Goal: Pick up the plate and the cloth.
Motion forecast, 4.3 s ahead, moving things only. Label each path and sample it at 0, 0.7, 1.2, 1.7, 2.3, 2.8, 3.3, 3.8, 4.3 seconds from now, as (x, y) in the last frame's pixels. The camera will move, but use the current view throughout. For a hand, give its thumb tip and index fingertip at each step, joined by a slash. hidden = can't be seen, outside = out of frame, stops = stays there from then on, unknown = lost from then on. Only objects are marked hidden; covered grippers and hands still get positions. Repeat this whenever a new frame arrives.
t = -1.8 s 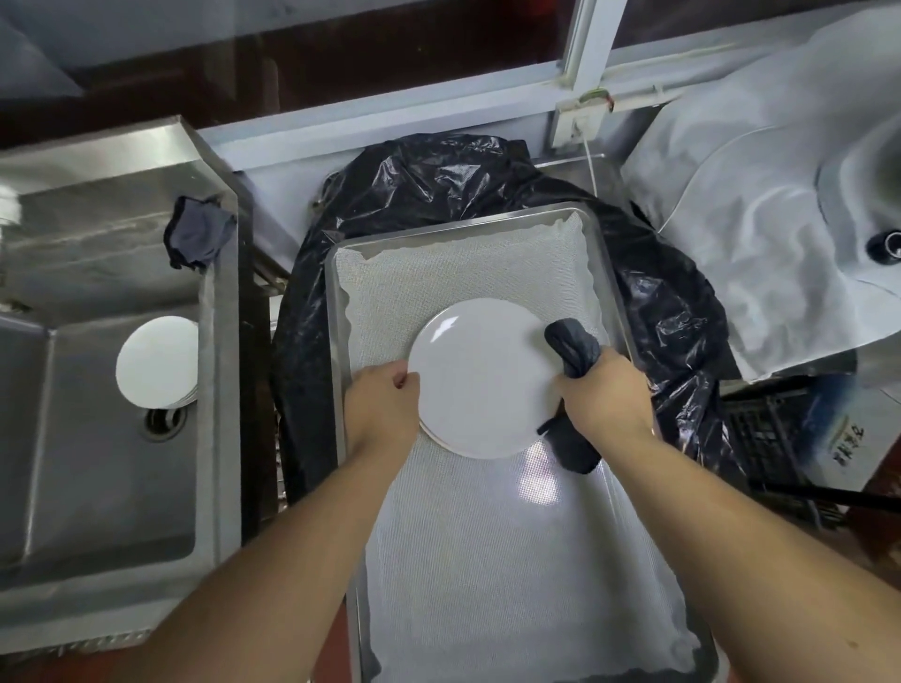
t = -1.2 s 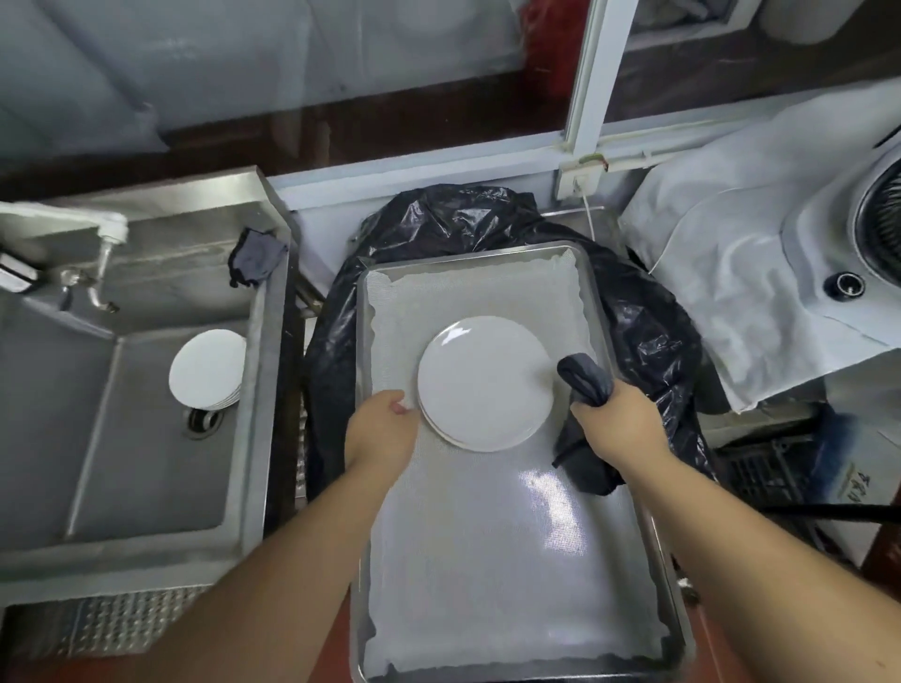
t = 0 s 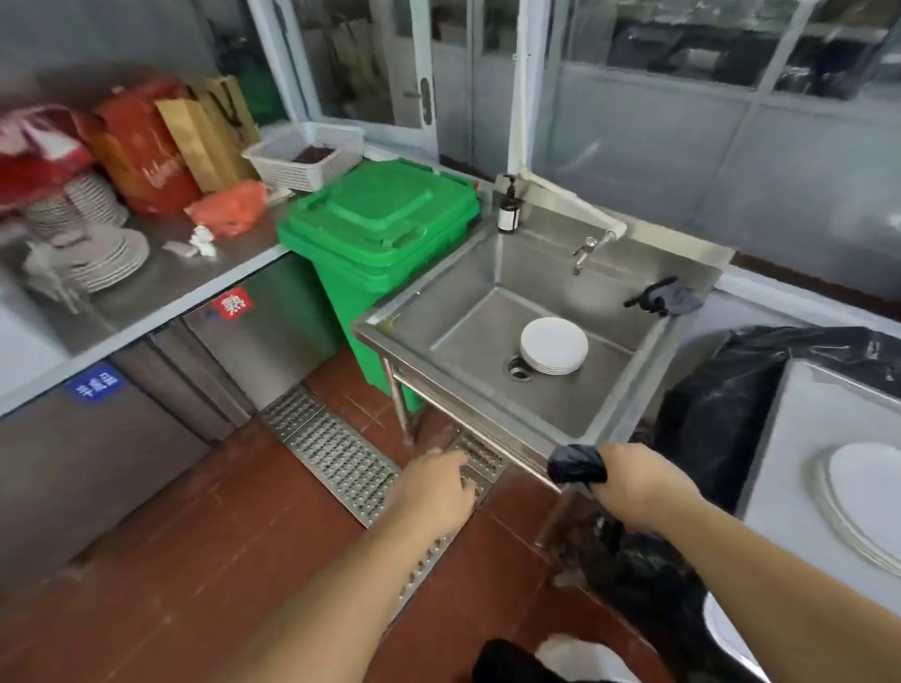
white round plate: (555, 342) (555, 342) (555, 342) (555, 342) (555, 342) (555, 341) (554, 341) (546, 331) (516, 308)
gray and purple cloth with black trim: (580, 466) (496, 350) (537, 326) (549, 352) (573, 367) (576, 379) (571, 383) (568, 385) (550, 349)
left hand: (469, 479)/(466, 457) (437, 355)/(434, 355) (473, 321)/(476, 320) (490, 320)/(492, 325) (517, 341)/(518, 344) (526, 350)/(525, 346) (524, 350)/(523, 352) (521, 339)/(527, 335) (499, 310)/(504, 304)
right hand: (596, 478)/(595, 479) (512, 350)/(504, 351) (546, 332)/(536, 330) (553, 349)/(548, 354) (578, 367)/(577, 367) (581, 376)/(581, 376) (576, 380)/(577, 381) (575, 381)/(575, 383) (557, 344)/(559, 341)

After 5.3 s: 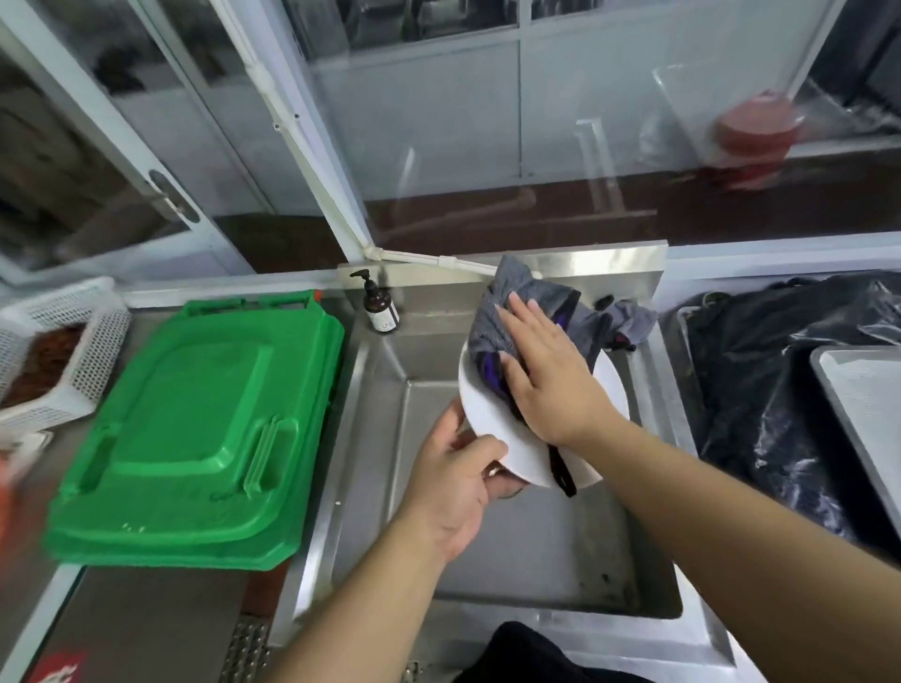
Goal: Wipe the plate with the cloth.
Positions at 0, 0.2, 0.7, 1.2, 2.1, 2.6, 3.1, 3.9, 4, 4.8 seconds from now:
white round plate: (541, 408) (513, 357) (490, 363) (473, 378) (489, 389) (482, 378) (485, 358) (501, 388) (498, 390) (494, 383)
gray and purple cloth with black trim: (532, 335) (570, 327) (478, 376) (500, 333) (560, 386) (535, 412) (547, 387) (572, 388) stops
left hand: (509, 450)/(508, 389) (502, 413)/(483, 354) (456, 410)/(457, 359) (443, 434)/(444, 374) (420, 422)/(438, 376) (440, 423)/(435, 377) (441, 400)/(447, 362) (430, 408)/(444, 372) (427, 415)/(443, 375) (433, 418)/(456, 391)
right hand: (504, 352)/(500, 306) (540, 328)/(546, 289) (462, 381)/(444, 336) (464, 312)/(497, 270) (542, 331)/(544, 339) (546, 369)/(544, 372) (556, 339)/(555, 348) (556, 337)/(557, 347) (560, 343)/(558, 353) (557, 335)/(556, 344)

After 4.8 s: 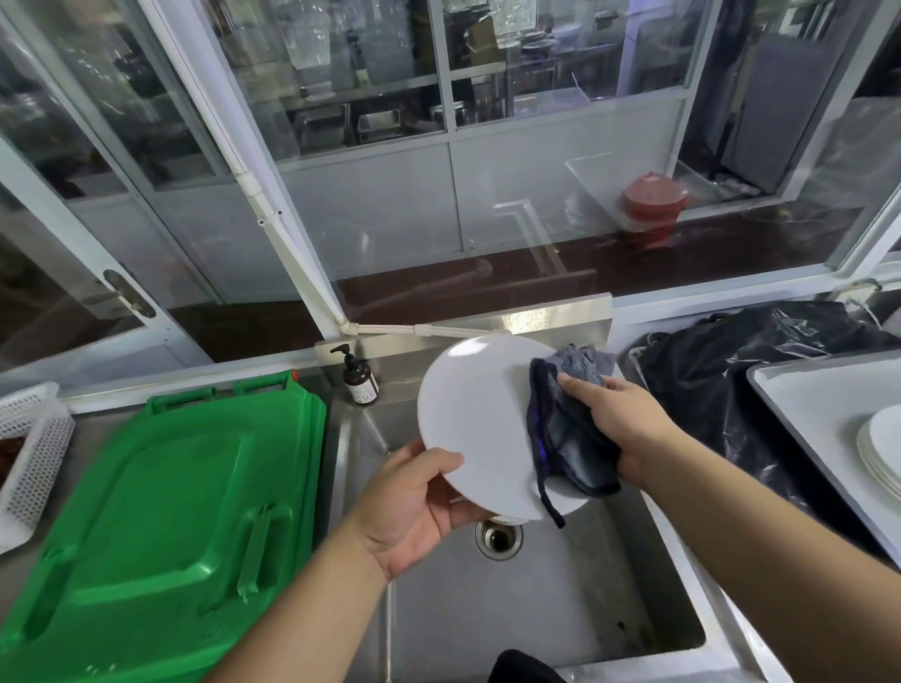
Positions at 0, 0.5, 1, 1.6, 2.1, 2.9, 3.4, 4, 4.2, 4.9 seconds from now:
white round plate: (508, 427) (505, 418) (504, 403) (495, 411) (494, 409) (516, 405) (471, 388) (489, 416) (489, 412) (482, 432)
gray and purple cloth with black trim: (573, 423) (555, 445) (543, 436) (563, 419) (543, 440) (505, 417) (504, 408) (494, 390) (515, 400) (547, 452)
left hand: (464, 464)/(480, 436) (480, 459)/(482, 430) (484, 451)/(481, 409) (437, 437)/(454, 413) (467, 446)/(475, 413) (485, 458)/(498, 438) (470, 440)/(478, 402) (500, 469)/(508, 431) (506, 483)/(505, 426) (489, 488)/(490, 414)
right hand: (555, 376)/(554, 385) (556, 400)/(552, 406) (560, 391)/(560, 401) (550, 376)/(545, 385) (547, 398)/(545, 406) (493, 432)/(466, 369) (495, 388)/(498, 350) (494, 364)/(482, 328) (506, 367)/(498, 383) (517, 413)/(511, 414)

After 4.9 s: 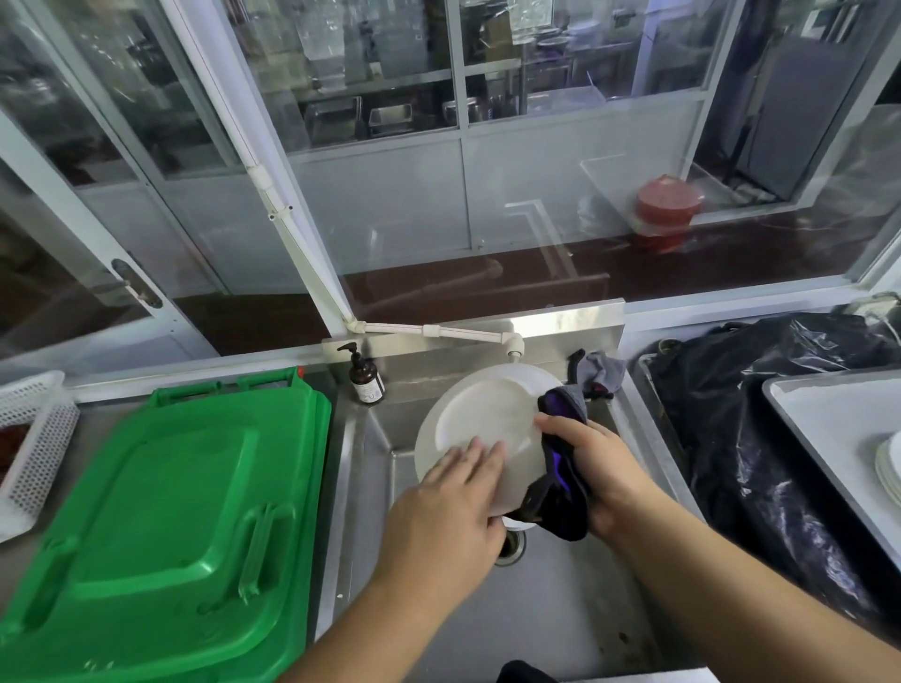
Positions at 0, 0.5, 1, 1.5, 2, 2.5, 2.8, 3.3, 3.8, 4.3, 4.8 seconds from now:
white round plate: (494, 442) (503, 431) (509, 449) (502, 449) (518, 441) (524, 433) (511, 414) (519, 424) (523, 426) (520, 405) (520, 426)
gray and purple cloth with black trim: (560, 465) (593, 479) (609, 459) (599, 457) (604, 461) (611, 443) (580, 459) (610, 435) (608, 456) (589, 452) (615, 437)
left hand: (501, 501)/(503, 425) (437, 437)/(449, 431) (444, 455)/(457, 433) (433, 451)/(446, 425) (470, 460)/(472, 432) (464, 434)/(474, 404) (501, 460)/(488, 426) (454, 438)/(465, 408) (476, 449)/(483, 426) (490, 446)/(487, 406) (461, 434)/(472, 414)
right hand: (531, 423)/(524, 424) (565, 421)/(534, 424) (631, 382)/(574, 395) (573, 408)/(550, 417) (587, 406)/(571, 422) (592, 389)/(567, 401) (578, 402)/(550, 416) (597, 377)/(577, 392) (598, 397)/(574, 413) (593, 394)/(563, 406) (596, 379)/(569, 398)

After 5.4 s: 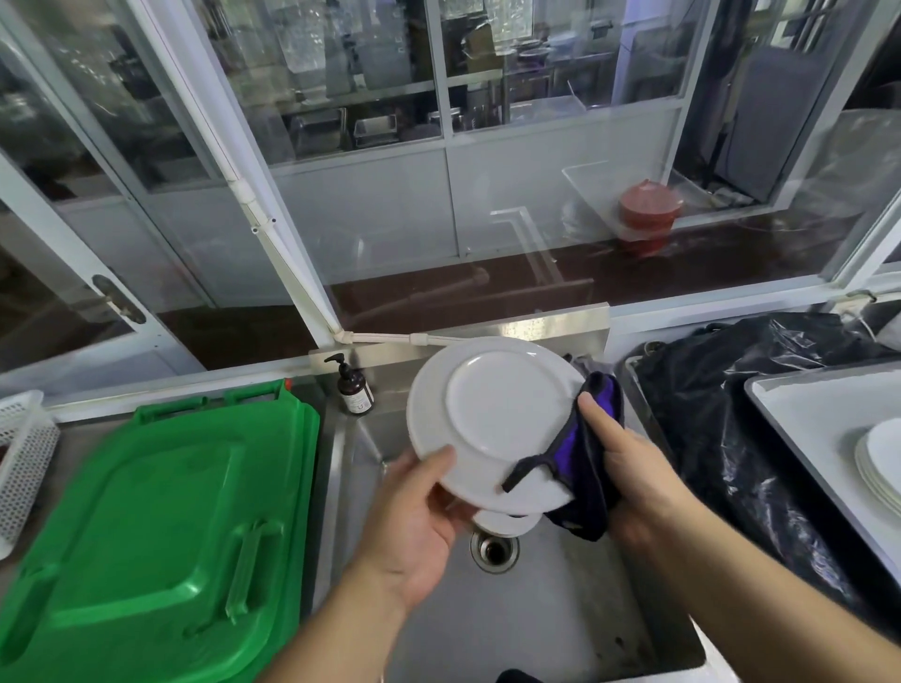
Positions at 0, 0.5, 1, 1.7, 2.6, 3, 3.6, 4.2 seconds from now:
white round plate: (497, 424) (497, 424) (498, 442) (499, 437) (511, 458) (490, 446) (536, 472) (511, 427)
gray and purple cloth with black trim: (580, 455) (580, 452) (595, 451) (582, 468) (514, 430) (522, 437) (496, 415) (530, 448)
left hand: (460, 448)/(465, 426) (467, 454)/(475, 431) (428, 433)/(442, 416) (469, 466)/(479, 444) (496, 485)/(514, 467) (492, 480)/(503, 463) (519, 500)/(534, 479) (505, 501)/(503, 501)
right hand: (573, 396)/(549, 413) (570, 392)/(548, 413) (573, 399)/(548, 422) (571, 407)/(553, 434) (493, 436)/(483, 372) (508, 398)/(496, 394) (474, 423)/(460, 384) (533, 393)/(509, 408)

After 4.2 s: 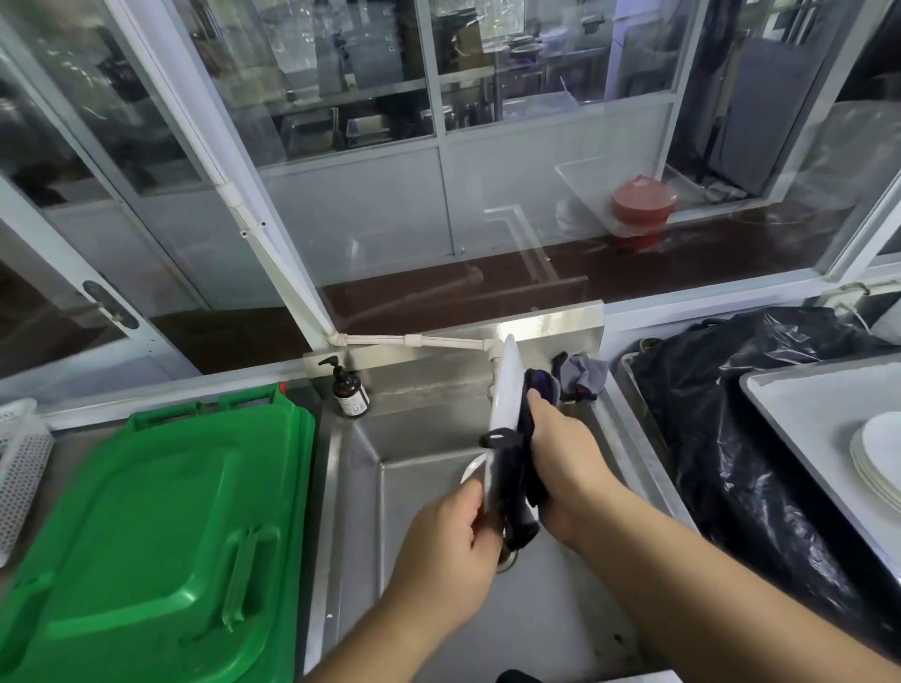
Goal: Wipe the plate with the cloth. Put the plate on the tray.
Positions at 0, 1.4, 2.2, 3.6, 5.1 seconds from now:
white round plate: (504, 430) (600, 539) outside outside outside
gray and purple cloth with black trim: (524, 451) (742, 624) outside outside outside
left hand: (498, 505)/(496, 505) (505, 511)/(535, 506) outside outside (883, 476)/outside
right hand: (525, 395)/(502, 411) (699, 582)/(696, 577) outside outside outside

